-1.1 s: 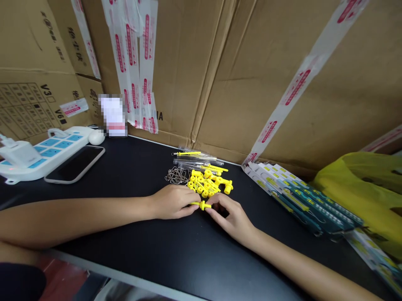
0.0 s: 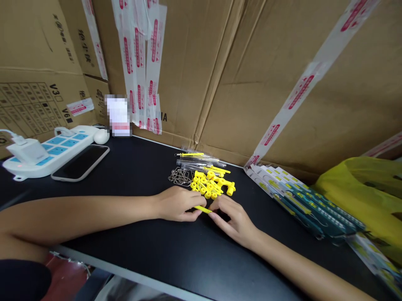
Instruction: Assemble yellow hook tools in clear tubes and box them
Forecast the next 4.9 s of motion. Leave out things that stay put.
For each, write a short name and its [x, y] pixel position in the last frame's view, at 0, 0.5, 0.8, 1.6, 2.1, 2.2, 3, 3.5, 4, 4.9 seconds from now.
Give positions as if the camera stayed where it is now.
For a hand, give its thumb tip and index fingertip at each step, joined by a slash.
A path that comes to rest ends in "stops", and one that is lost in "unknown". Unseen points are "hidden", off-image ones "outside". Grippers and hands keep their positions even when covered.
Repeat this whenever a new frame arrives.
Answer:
yellow rod with metal spring: [200, 208] [202, 217] [203, 218] [202, 204] [199, 202] [199, 202] [195, 201] [194, 201] [195, 199] [192, 206]
left hand: [198, 211]/[201, 210] [201, 219]/[198, 215] [201, 220]/[198, 216] [202, 208]/[201, 208] [198, 206]/[197, 208] [198, 206]/[196, 208] [197, 206]/[196, 209] [200, 209]/[196, 209] [199, 202]/[200, 203] [196, 209]/[193, 212]
right hand: [212, 214]/[210, 215] [186, 184]/[186, 183] [179, 178]/[181, 180] [209, 206]/[212, 205] [205, 209]/[208, 210] [205, 209]/[209, 210] [206, 210]/[212, 215] [206, 211]/[211, 215] [206, 209]/[210, 214] [204, 213]/[209, 219]

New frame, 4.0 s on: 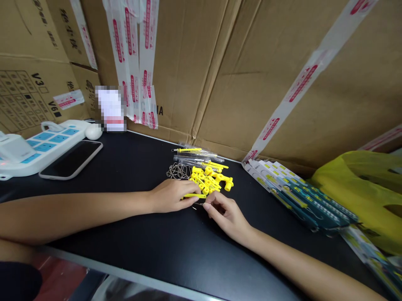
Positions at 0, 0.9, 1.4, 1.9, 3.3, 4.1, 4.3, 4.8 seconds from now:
yellow rod with metal spring: [193, 196] [190, 202] [198, 205] [196, 204] [195, 204] [192, 210] [191, 210] [196, 212]
metal wire hook: [197, 206] [200, 208] hidden hidden hidden [197, 218] stops
left hand: [197, 199]/[198, 199] [194, 206]/[191, 208] [194, 204]/[188, 209] [194, 204]/[192, 209] [193, 207]/[191, 207] [196, 213]/[192, 219] [195, 213]/[192, 217] [194, 214]/[189, 215]
right hand: [204, 205]/[208, 210] [202, 209]/[207, 215] [201, 210]/[206, 217] [202, 210]/[209, 217] [204, 210]/[210, 220] stops

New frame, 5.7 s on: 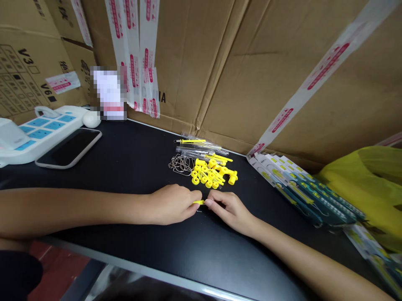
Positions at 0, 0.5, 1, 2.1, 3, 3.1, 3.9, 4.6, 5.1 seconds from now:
yellow rod with metal spring: [198, 202] [199, 202] [199, 198] [202, 195] [200, 202] stops
metal wire hook: [200, 210] [202, 209] [205, 199] [205, 198] [202, 208] [202, 208] [201, 210] [199, 212] [201, 209]
left hand: [198, 204]/[192, 207] [200, 205]/[193, 210] [207, 202]/[198, 209] [202, 194]/[200, 208] [199, 205]/[195, 207] stops
right hand: [206, 202]/[214, 211] [206, 202]/[214, 211] [207, 196]/[210, 204] [208, 198]/[216, 204] [207, 202]/[216, 209] [207, 202]/[216, 209] [206, 201]/[214, 207] [205, 209]/[217, 216] [208, 207]/[214, 214]

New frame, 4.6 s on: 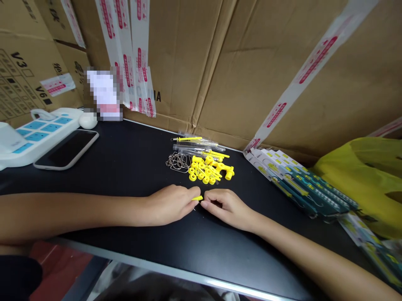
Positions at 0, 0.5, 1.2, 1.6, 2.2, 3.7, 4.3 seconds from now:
right hand: [201, 204]/[213, 210] [204, 202]/[211, 208] [204, 196]/[214, 205] stops

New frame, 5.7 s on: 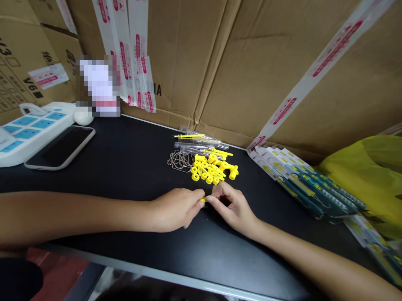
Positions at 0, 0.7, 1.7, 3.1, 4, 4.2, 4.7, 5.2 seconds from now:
yellow rod with metal spring: [203, 200] [204, 199] [204, 200] [195, 204] [203, 175] [202, 176] [195, 178] [195, 184]
yellow ring cap: hidden hidden hidden [192, 206] [200, 170] [199, 171] [204, 194] [193, 205]
metal wire hook: [205, 205] [207, 204] hidden [215, 208] hidden hidden hidden [198, 217]
left hand: [205, 202]/[196, 213] [206, 201]/[205, 210] [206, 201]/[212, 185] [206, 187]/[212, 177] [191, 169]/[188, 162] [197, 168]/[194, 165] [206, 179]/[211, 186] [206, 178]/[207, 169]
right hand: [208, 198]/[216, 204] [208, 197]/[216, 204] [210, 203]/[216, 210] [215, 192]/[215, 202] [213, 190]/[217, 195] [210, 194]/[215, 197] [206, 202]/[210, 201] [216, 193]/[214, 200]

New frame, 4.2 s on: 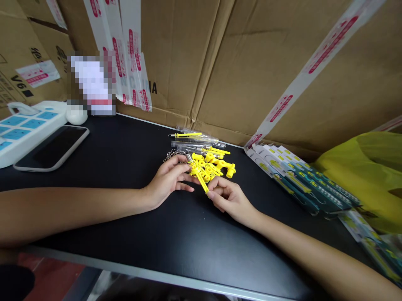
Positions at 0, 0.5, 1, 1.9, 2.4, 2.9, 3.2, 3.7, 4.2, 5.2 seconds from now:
yellow rod with metal spring: [199, 175] [191, 177] [191, 183] [180, 192] hidden hidden hidden [189, 190] [172, 206] [175, 208]
yellow ring cap: [195, 170] [201, 193] [189, 205] [172, 205] hidden hidden hidden hidden [167, 211] [167, 216]
metal wire hook: hidden hidden [195, 216] [166, 224] [176, 216] [174, 218] [174, 219] [174, 219] [172, 222] [172, 230]
left hand: [193, 167]/[190, 164] [202, 179]/[207, 185] [202, 177]/[203, 168] [199, 172]/[200, 178] [200, 175]/[203, 185] [205, 185]/[198, 191] [205, 185]/[198, 190] [202, 177]/[203, 189] [203, 184]/[196, 187] [203, 188]/[193, 185]
right hand: [207, 193]/[212, 196] [202, 201]/[207, 201] [213, 192]/[211, 199] [220, 177]/[220, 176] [216, 172]/[215, 167] [217, 171]/[216, 167] [217, 170]/[215, 166] [218, 169]/[218, 169] [214, 185]/[215, 178] [210, 189]/[206, 187]

